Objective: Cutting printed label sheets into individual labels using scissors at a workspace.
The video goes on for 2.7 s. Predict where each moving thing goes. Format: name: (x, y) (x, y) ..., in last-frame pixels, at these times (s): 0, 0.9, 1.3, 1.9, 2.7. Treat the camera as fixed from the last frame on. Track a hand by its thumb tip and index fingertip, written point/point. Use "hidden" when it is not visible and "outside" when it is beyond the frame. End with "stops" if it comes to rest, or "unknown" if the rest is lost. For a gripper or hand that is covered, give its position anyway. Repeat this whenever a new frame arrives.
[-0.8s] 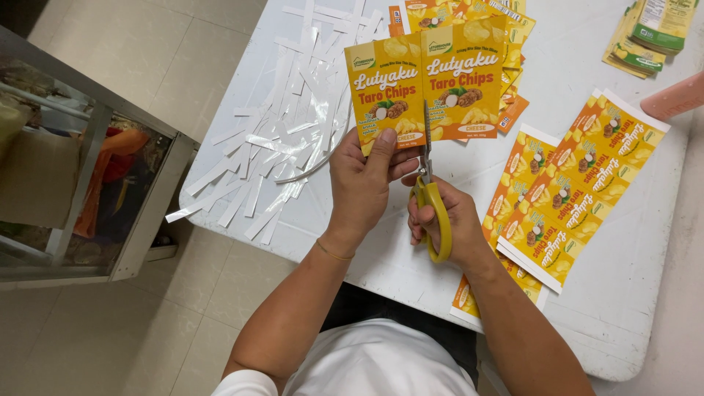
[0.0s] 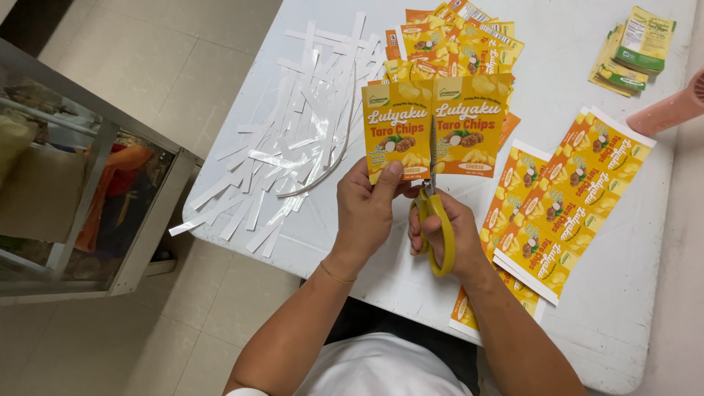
yellow taro chips label: (397, 130) (396, 130) (411, 147) (410, 147) (382, 147)
yellow taro chips label: (470, 124) (465, 121) (480, 145) (477, 143) (465, 56)
left hand: (401, 159)/(406, 159) (403, 158)/(408, 159) (406, 174)/(409, 178) (407, 173)/(411, 177) (383, 173)/(383, 168)
right hand: (428, 217)/(407, 213) (421, 220)/(407, 209) (445, 215)/(416, 221) (433, 217)/(421, 224) (447, 197)/(407, 192)

